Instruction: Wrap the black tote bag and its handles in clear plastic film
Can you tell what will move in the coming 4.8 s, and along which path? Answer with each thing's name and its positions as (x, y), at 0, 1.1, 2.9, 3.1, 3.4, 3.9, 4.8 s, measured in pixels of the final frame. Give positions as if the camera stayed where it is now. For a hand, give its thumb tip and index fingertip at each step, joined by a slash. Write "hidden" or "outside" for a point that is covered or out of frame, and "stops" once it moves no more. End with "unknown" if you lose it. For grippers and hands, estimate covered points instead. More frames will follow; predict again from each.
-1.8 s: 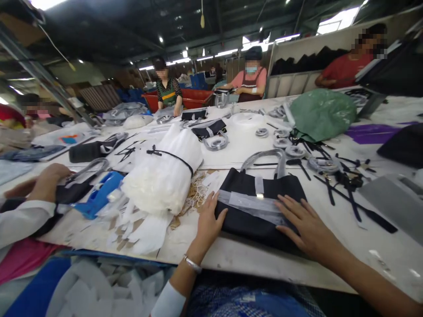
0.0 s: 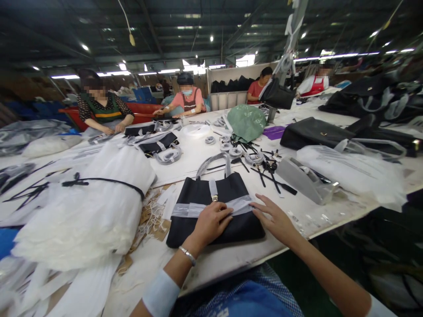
black tote bag: (213, 210) (213, 210) (213, 210) (213, 210) (213, 210) (213, 210) (208, 203)
white foam sheet: hidden hidden outside hidden (79, 273) (169, 158) (184, 170)
left hand: (230, 216)/(234, 211) (173, 218)/(170, 207) outside unknown
right hand: (258, 211)/(252, 205) (203, 225)/(190, 211) unknown

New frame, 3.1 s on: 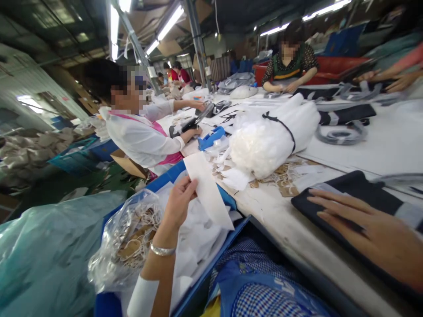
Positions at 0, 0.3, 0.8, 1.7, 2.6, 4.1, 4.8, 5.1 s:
black tote bag: (370, 225) (370, 225) (370, 225) (380, 216) (380, 219) (386, 222) stops
white foam sheet: (208, 189) (283, 163) (412, 128) (367, 160) (345, 175) (328, 187) (319, 189) (323, 191)
left hand: (199, 181)/(203, 178) (277, 159)/(279, 155) (367, 142)/(374, 135) (345, 181)/(350, 178) (340, 179)/(343, 175) (317, 194)/(308, 201) (300, 197)/(301, 201) (308, 200)/(307, 200)

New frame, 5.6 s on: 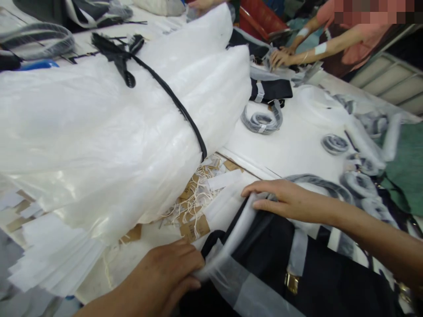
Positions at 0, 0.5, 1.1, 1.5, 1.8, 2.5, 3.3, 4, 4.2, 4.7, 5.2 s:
black tote bag: (284, 286) (287, 281) (287, 290) (284, 284) (283, 282) (285, 294) (263, 280) (267, 292) stops
white foam sheet: (231, 240) (234, 235) (223, 247) (238, 255) (239, 255) (229, 246) hidden hidden hidden hidden hidden
left hand: (202, 280)/(199, 283) (204, 274)/(203, 283) (181, 275)/(179, 289) (187, 254)/(204, 261) (203, 255)/(210, 250) (200, 250)/(209, 235) (256, 280)/(259, 247) (245, 310)/(265, 280) outside outside/(399, 310) outside
right hand: (254, 209)/(241, 197) (271, 224)/(265, 208) (266, 210)/(259, 207) (273, 238)/(270, 226) (272, 237)/(270, 227) (269, 225)/(272, 190) outside outside outside outside outside

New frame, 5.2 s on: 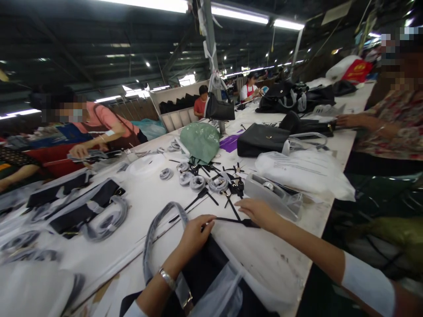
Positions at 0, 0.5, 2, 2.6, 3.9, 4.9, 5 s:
black tote bag: (202, 291) (202, 291) (202, 291) (202, 291) (201, 308) (191, 306) (191, 306)
small white foam sleeve: hidden hidden (204, 222) (199, 227) hidden (187, 229) (182, 225)
left hand: (213, 222)/(218, 218) (190, 219)/(193, 216) (183, 228)/(182, 227) (199, 224)/(202, 216) (186, 237)/(189, 231) (176, 236)/(180, 232) (176, 234)/(178, 229)
right hand: (240, 208)/(233, 206) (226, 179)/(225, 180) (202, 217)/(204, 221) (193, 209)/(191, 207) (193, 229)/(192, 232) (184, 237)/(181, 226) (180, 231)/(180, 226)

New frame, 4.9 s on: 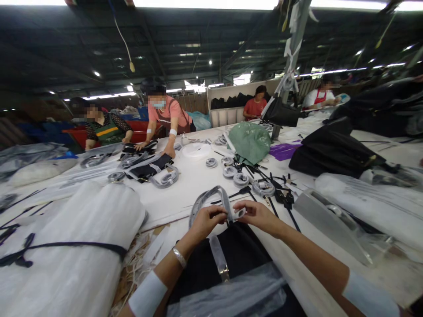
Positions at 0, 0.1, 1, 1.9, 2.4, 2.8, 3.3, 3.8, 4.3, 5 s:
black tote bag: (228, 277) (228, 277) (226, 267) (226, 255) (225, 254) (225, 254) (226, 256) (225, 256) (225, 258) (227, 260)
small white foam sleeve: (240, 213) (235, 208) (230, 211) (226, 221) (230, 212) (227, 211) (226, 216) (229, 214) (227, 216) hidden
left hand: (227, 215)/(229, 214) (227, 213)/(228, 211) (225, 214)/(225, 214) (220, 208)/(220, 213) (224, 213)/(223, 215) (225, 213)/(223, 212) (224, 217)/(225, 213) (222, 220)/(221, 215) (226, 223)/(226, 219) (225, 223)/(225, 224)
right hand: (238, 218)/(234, 209) (233, 213)/(232, 209) (227, 217)/(225, 217) (228, 221)/(221, 214) (232, 214)/(227, 212) (231, 215)/(224, 208) (233, 217)/(223, 209) (231, 216)/(228, 208) (230, 218)/(228, 217) (232, 219)/(224, 216)

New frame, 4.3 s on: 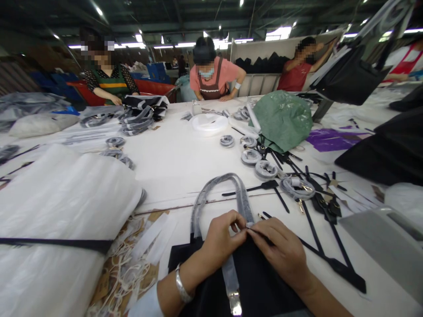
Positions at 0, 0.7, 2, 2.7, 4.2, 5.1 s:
black tote bag: (239, 289) (240, 289) (244, 289) (249, 287) (254, 261) (253, 287)
small white foam sleeve: (247, 226) hidden (244, 218) (255, 226) (257, 221) (248, 205)
left hand: (244, 232)/(245, 230) (242, 232)/(243, 235) (240, 218)/(234, 220) (251, 228)/(249, 220) (258, 228)/(257, 227) (251, 206)/(245, 213)
right hand: (254, 232)/(252, 231) (255, 232)/(243, 223) (252, 224)/(249, 215) (263, 224)/(254, 221) (265, 220)/(257, 218) (264, 220)/(258, 215)

